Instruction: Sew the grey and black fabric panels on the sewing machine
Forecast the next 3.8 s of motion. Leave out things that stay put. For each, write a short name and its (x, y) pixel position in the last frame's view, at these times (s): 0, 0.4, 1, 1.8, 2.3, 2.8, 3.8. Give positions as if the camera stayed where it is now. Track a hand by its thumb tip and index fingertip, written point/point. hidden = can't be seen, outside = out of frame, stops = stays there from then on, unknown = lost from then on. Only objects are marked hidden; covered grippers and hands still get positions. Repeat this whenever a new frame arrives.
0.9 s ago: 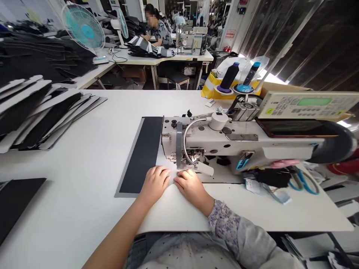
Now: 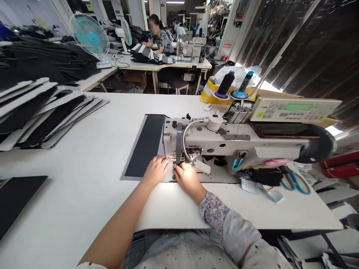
grey and black fabric panel with label and tabs: (151, 147) (142, 159) (134, 174) (136, 170) (137, 158) (136, 151) (119, 187)
left hand: (168, 164)/(169, 162) (165, 172)/(174, 166) (170, 172)/(176, 170) (171, 190)/(178, 181) (165, 174)/(172, 172) (165, 164)/(170, 164) (169, 170)/(174, 167)
right hand: (176, 171)/(174, 166) (175, 175)/(174, 175) (175, 181)/(178, 185) (177, 186)/(178, 188) (174, 177)/(174, 174) (176, 169)/(175, 166) (177, 168)/(177, 171)

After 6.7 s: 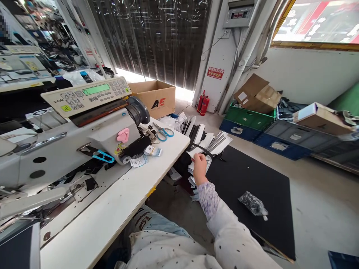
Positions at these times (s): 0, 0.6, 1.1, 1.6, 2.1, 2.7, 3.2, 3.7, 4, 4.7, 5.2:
long light grey fabric strip: hidden outside outside outside outside outside outside outside outside outside (19, 245)
right hand: (197, 154)/(196, 159) outside outside outside outside outside outside outside outside outside outside

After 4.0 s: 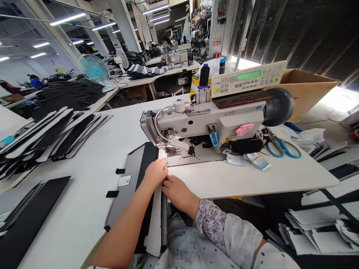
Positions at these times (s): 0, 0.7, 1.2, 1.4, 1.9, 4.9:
grey and black fabric panel with label and tabs: (135, 187) (139, 164) (141, 152) (142, 147) (143, 139) hidden
long light grey fabric strip: (156, 202) (159, 180) (161, 154) (162, 153) (162, 153) hidden
blue thread snips: (214, 138) (214, 138) (214, 138) (214, 138) (214, 138) (114, 195)
left hand: (163, 167)/(165, 159) (162, 164)/(165, 158) (160, 165)/(165, 158) (158, 171)/(164, 167) (161, 160)/(165, 159) outside
right hand: (165, 192)/(164, 192) (165, 195)/(162, 192) (164, 186)/(162, 186) (166, 178)/(163, 179) (165, 164)/(162, 162) (92, 209)/(98, 200)

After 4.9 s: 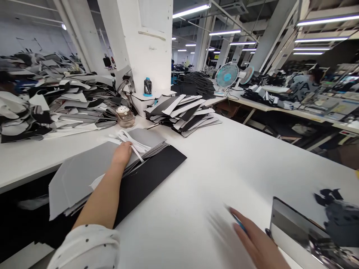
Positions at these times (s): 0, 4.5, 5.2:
grey fabric panel with cut corners: (90, 164) (173, 172) (302, 214)
blue thread snips: (238, 221) hidden outside
narrow white label strip: (135, 151) (159, 139) hidden
left hand: (131, 147)/(132, 146) (195, 178)/(184, 176) outside
right hand: (235, 228)/(229, 214) outside outside

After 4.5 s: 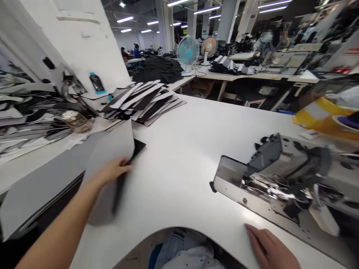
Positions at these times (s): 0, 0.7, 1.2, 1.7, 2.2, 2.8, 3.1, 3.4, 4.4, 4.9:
grey fabric panel with cut corners: (109, 166) (222, 166) (224, 166) (221, 165) (229, 146) (229, 143) (229, 142) (230, 142) (196, 174) (189, 188)
left hand: (135, 164)/(129, 166) (245, 211)/(245, 200) (240, 218)/(237, 217) (233, 216)/(240, 215) (240, 182)/(242, 183) (240, 177)/(242, 178) (239, 176)/(242, 178) (236, 170)/(234, 168) (240, 210)/(237, 208) (244, 192)/(250, 187)
right hand: (251, 234)/(246, 227) (243, 210)/(235, 201) (249, 223)/(246, 224) (250, 226)/(244, 219) (249, 193)/(246, 184) (250, 191)/(247, 181) (250, 190)/(247, 181) (251, 190)/(247, 181) (247, 194)/(253, 202) (251, 194)/(250, 199)

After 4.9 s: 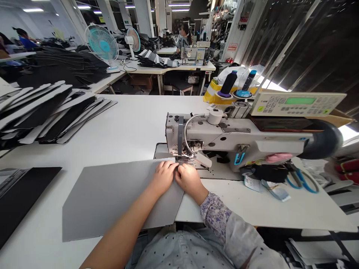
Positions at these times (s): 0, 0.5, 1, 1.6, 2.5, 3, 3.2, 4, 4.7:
grey fabric panel with cut corners: (121, 196) (122, 192) (131, 195) (134, 197) (124, 204) (130, 203) (129, 202) (131, 200) (122, 191)
black rectangular fabric panel: (22, 198) (22, 198) outside outside (128, 177) (142, 176) (146, 174) (139, 176) (130, 172)
left hand: (173, 171)/(178, 165) (172, 169)/(178, 163) (64, 183)/(49, 178) outside (167, 178)/(174, 168) (117, 172)/(118, 170) (82, 177)/(80, 177) (122, 174)/(120, 165) (168, 170)/(172, 162)
right hand: (179, 171)/(179, 175) (178, 170)/(180, 175) (178, 173)/(182, 178) (177, 175)/(182, 180) (181, 172)/(179, 173) (153, 219)/(147, 212) (151, 216)/(144, 211) (150, 218)/(145, 209) (178, 168)/(175, 166)

